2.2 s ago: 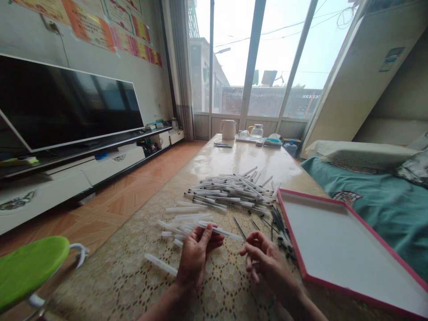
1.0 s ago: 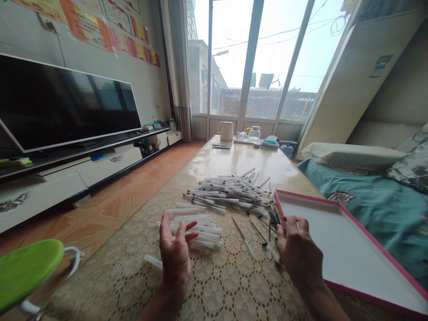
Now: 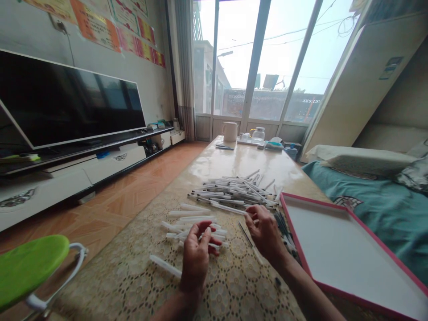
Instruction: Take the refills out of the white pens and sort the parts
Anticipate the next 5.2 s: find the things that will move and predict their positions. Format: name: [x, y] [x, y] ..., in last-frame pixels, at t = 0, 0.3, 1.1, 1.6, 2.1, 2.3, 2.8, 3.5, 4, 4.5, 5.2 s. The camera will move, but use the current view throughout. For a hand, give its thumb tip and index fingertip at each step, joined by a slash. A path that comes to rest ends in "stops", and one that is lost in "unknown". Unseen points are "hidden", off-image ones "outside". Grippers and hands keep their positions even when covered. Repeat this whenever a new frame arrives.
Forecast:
white pen barrel: [229, 209] [277, 221] [240, 254] [236, 253] [247, 244] [241, 248] [234, 239] stops
left hand: [213, 227]/[211, 224] [233, 239]/[232, 241] [237, 242]/[237, 250] [230, 238]/[230, 245] [222, 231]/[214, 221] [243, 250]/[242, 247] [225, 232]/[226, 234] stops
right hand: [248, 214]/[247, 215] [274, 228]/[274, 223] [245, 256]/[246, 280] [247, 261]/[246, 269] [249, 251]/[251, 261] [246, 255]/[246, 263] [260, 245]/[257, 264] [259, 244]/[256, 262] [257, 246]/[255, 261] [256, 249]/[254, 255] [258, 247]/[254, 254]

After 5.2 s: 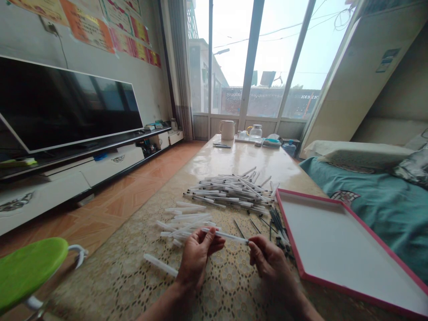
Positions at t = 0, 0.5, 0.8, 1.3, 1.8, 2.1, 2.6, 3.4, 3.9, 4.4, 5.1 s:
white pen barrel: [226, 235] [227, 235] [227, 235] [227, 236] [225, 235] [204, 225] hidden hidden hidden hidden hidden
white pen barrel: hidden hidden hidden hidden hidden hidden hidden hidden [253, 210] [231, 242] [228, 242]
thin black pen refill: hidden hidden hidden hidden hidden [248, 229] [279, 215] hidden hidden hidden hidden
left hand: [217, 229]/[218, 231] [218, 229]/[218, 232] [217, 230]/[218, 232] [218, 229]/[219, 232] [217, 229]/[217, 231] [197, 222]/[195, 221] [191, 221]/[183, 211] [203, 225]/[199, 221] [239, 249]/[236, 240] [234, 238]/[231, 239] [226, 232]/[224, 242]
right hand: [250, 244]/[247, 251] [250, 243]/[246, 251] [249, 244]/[246, 250] [249, 243]/[247, 253] [248, 242]/[251, 252] [269, 231]/[270, 237] [280, 228]/[279, 222] [223, 209]/[221, 209] [263, 210]/[264, 207] [232, 244]/[234, 243] [232, 250]/[233, 260]

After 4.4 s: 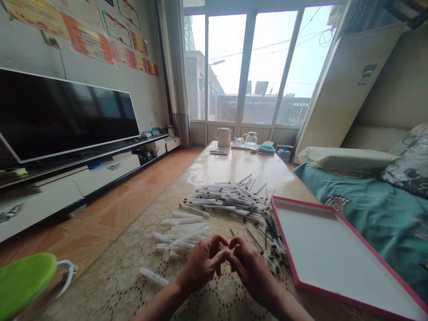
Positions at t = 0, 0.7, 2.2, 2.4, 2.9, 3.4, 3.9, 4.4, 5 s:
white pen barrel: [228, 252] [224, 251] [236, 240] [230, 242] [217, 239] stops
left hand: [230, 249]/[228, 249] [223, 242]/[221, 252] [207, 227]/[205, 219] [227, 247]/[228, 246] [213, 234]/[213, 235] stops
right hand: [228, 254]/[230, 253] [229, 260]/[230, 270] [239, 247]/[241, 258] [236, 252]/[236, 258] [241, 243]/[239, 262] [235, 249]/[238, 255] [238, 246]/[237, 254] [239, 246]/[238, 258] [239, 245]/[237, 259]

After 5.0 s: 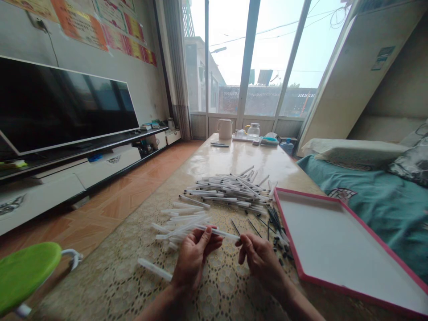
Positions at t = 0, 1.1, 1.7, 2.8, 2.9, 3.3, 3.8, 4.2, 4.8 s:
white pen barrel: [219, 232] [217, 231] [188, 224] [187, 276] stops
white pen barrel: [195, 202] [195, 202] [195, 202] [195, 202] [195, 202] [240, 202] [237, 234] [222, 245] [223, 247]
left hand: [213, 228]/[214, 229] [211, 227]/[213, 228] [192, 221]/[191, 218] [189, 222]/[181, 212] [189, 222]/[183, 213] [203, 227]/[202, 222] [223, 239]/[225, 238] [216, 231]/[219, 233] [219, 232]/[218, 243]
right hand: [240, 237]/[238, 251] [239, 237]/[242, 242] [281, 215]/[283, 218] [207, 204]/[207, 204] [210, 206]/[209, 206] [253, 209]/[255, 205] [240, 241]/[237, 234] [227, 249]/[228, 264] [232, 257]/[231, 266]

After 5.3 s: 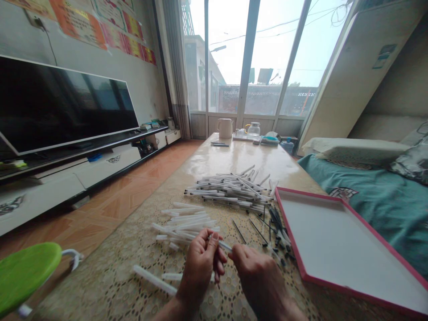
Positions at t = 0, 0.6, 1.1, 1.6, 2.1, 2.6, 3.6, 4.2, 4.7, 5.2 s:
white pen barrel: [225, 245] [236, 242] [232, 243] [222, 236] [221, 236] [222, 235] [222, 236] [222, 236] [222, 236] [218, 232]
left hand: [220, 231]/[220, 241] [200, 221]/[198, 226] [226, 242]/[225, 237] [215, 232]/[217, 232] [215, 231]/[217, 233] [215, 231]/[217, 232] [215, 231]/[217, 232] [215, 231]/[216, 232] [215, 231]/[216, 232] [210, 228]/[210, 228]
right hand: [235, 256]/[236, 267] [243, 251]/[246, 261] [239, 252]/[241, 262] [251, 238]/[249, 257] [247, 242]/[246, 251] [249, 243]/[247, 254] [249, 242]/[245, 253] [248, 242]/[244, 249] [246, 241]/[244, 251] [250, 238]/[252, 246]

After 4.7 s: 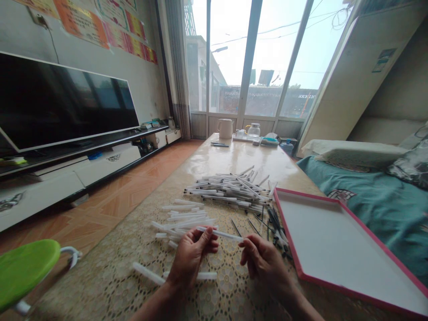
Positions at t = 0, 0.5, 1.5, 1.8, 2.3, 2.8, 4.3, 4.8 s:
white pen barrel: hidden hidden hidden [219, 198] [221, 197] [259, 208] [240, 240] [229, 241]
left hand: [214, 229]/[215, 230] [209, 227]/[209, 226] [194, 222]/[186, 213] [193, 220]/[187, 214] [194, 221]/[189, 215] [212, 229]/[213, 230] [199, 218]/[199, 223] [228, 242]/[227, 238]
right hand: [244, 240]/[242, 249] [248, 237]/[250, 244] [241, 219]/[237, 219] [237, 207]/[234, 206] [240, 211]/[236, 212] [260, 220]/[258, 213] [243, 247]/[248, 258] [235, 249]/[236, 260]

